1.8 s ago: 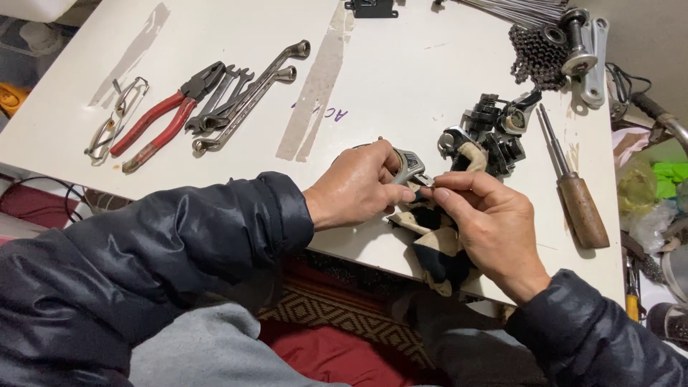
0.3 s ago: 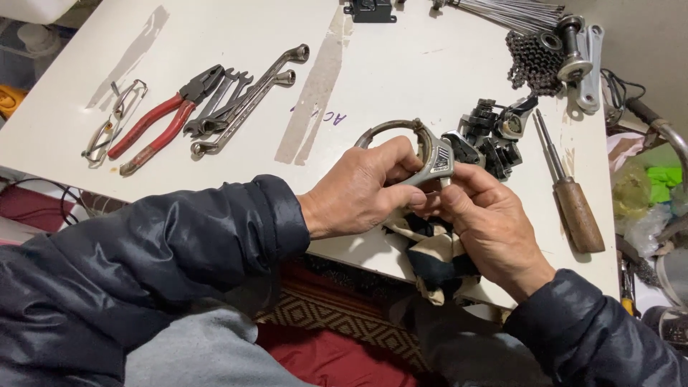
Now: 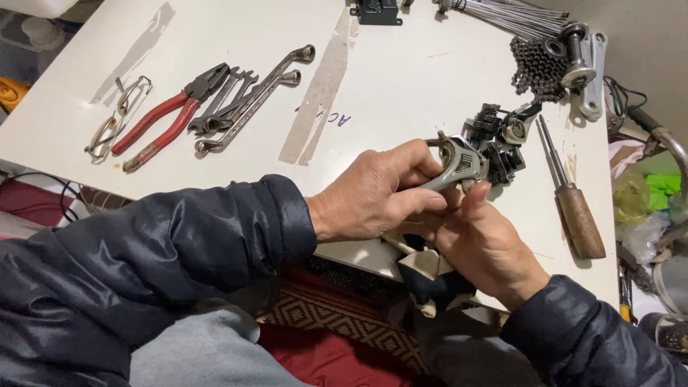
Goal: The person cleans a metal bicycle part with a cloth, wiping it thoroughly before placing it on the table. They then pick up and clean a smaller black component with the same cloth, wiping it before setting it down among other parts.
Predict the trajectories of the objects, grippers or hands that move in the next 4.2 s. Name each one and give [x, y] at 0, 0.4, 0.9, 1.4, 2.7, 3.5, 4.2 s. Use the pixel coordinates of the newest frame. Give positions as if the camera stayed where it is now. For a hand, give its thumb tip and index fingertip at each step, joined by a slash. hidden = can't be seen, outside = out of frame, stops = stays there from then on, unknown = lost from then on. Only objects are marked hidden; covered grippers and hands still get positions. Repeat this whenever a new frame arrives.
gray horseshoe-shaped metal bicycle part: [451, 167] [451, 163] [452, 163] [447, 171] [472, 196] [531, 6] outside
black and beige cloth: [432, 271] [432, 270] [432, 269] [441, 260] [441, 260] [430, 236] [431, 222]
left hand: [444, 201]/[440, 174] [440, 197]/[430, 174] [438, 197]/[433, 174] [433, 203]/[421, 191] [420, 182]/[419, 173] [493, 38]/[484, 39] [509, 6]/[500, 13]
right hand: [482, 174]/[412, 178] [466, 185]/[416, 190] [465, 193]/[429, 192] [450, 187]/[441, 188] [508, 174]/[508, 190] [451, 258]/[446, 229] [442, 250]/[430, 232]

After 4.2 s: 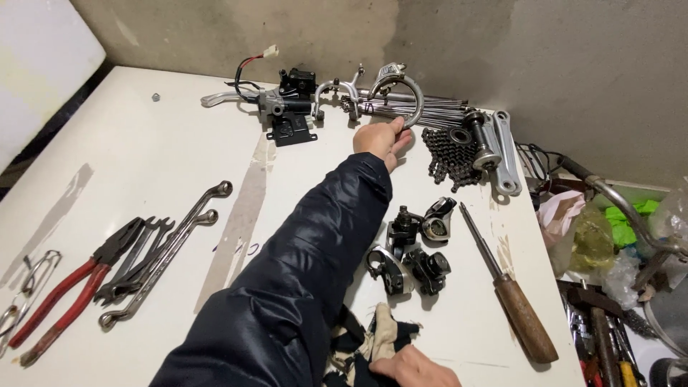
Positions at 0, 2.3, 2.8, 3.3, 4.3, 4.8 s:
black and beige cloth: [371, 346] hidden hidden [359, 359] [359, 380] [355, 378]
left hand: [401, 118]/[396, 123] [412, 112]/[404, 114] [388, 99]/[378, 93] [370, 93]/[371, 101] [368, 80]/[388, 69] [363, 94]/[386, 68]

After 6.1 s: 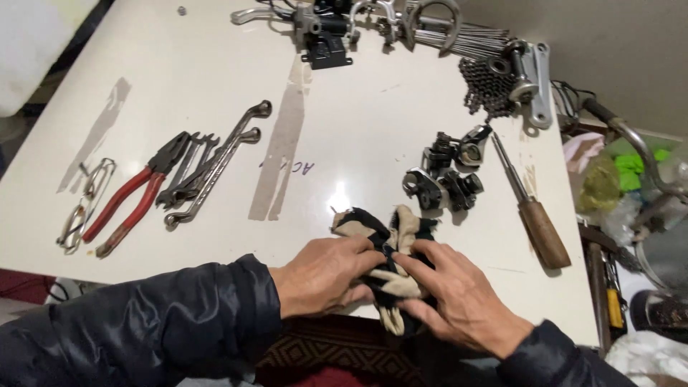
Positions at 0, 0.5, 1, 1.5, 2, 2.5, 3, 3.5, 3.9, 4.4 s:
black and beige cloth: [389, 263] [395, 250] [473, 252] [462, 253] [463, 250] [458, 251] [460, 248] stops
left hand: [377, 290]/[386, 258] [378, 267]/[362, 256] [366, 252]/[362, 228] [358, 259]/[358, 233] [358, 270]/[352, 238] [361, 256]/[353, 233] [354, 267]/[353, 231] [365, 257]/[360, 225] [453, 225]/[418, 167] [441, 216]/[424, 165]
right hand: [400, 300]/[396, 252] [424, 269]/[399, 253] [533, 284]/[497, 253] [477, 286]/[474, 244] [477, 278]/[475, 240] [477, 279]/[475, 243] [474, 272]/[476, 242] [474, 267]/[478, 239] stops

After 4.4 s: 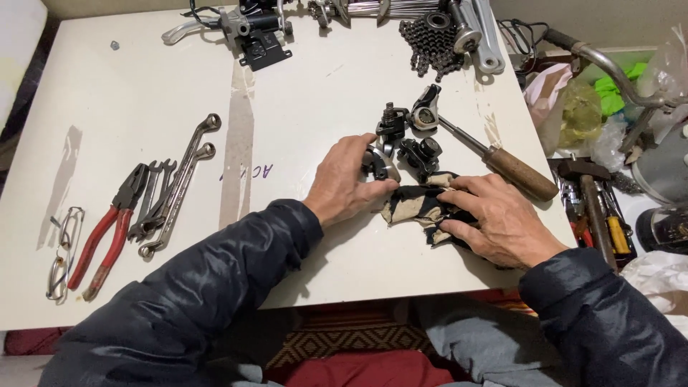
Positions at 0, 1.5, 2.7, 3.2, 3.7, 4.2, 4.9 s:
black and beige cloth: [428, 207] [426, 205] [429, 206] [427, 206] [414, 218] [318, 172] [286, 154]
small black bicycle component: [391, 123] [391, 123] [388, 122] [352, 167] [282, 192] [283, 194] [269, 208]
silver and black clamp shifter: [380, 164] [399, 80] stops
left hand: [398, 184]/[373, 138] [414, 97]/[404, 62] [396, 135]/[392, 105] [342, 176]/[349, 147] [271, 207]/[276, 173] [273, 208]/[278, 176] [257, 218]/[268, 189]
right hand: [442, 224]/[440, 199] [441, 219]/[440, 197] [442, 218]/[443, 196] [445, 219]/[443, 197] [438, 232]/[431, 212] [336, 182]/[330, 172] [305, 175]/[294, 160]

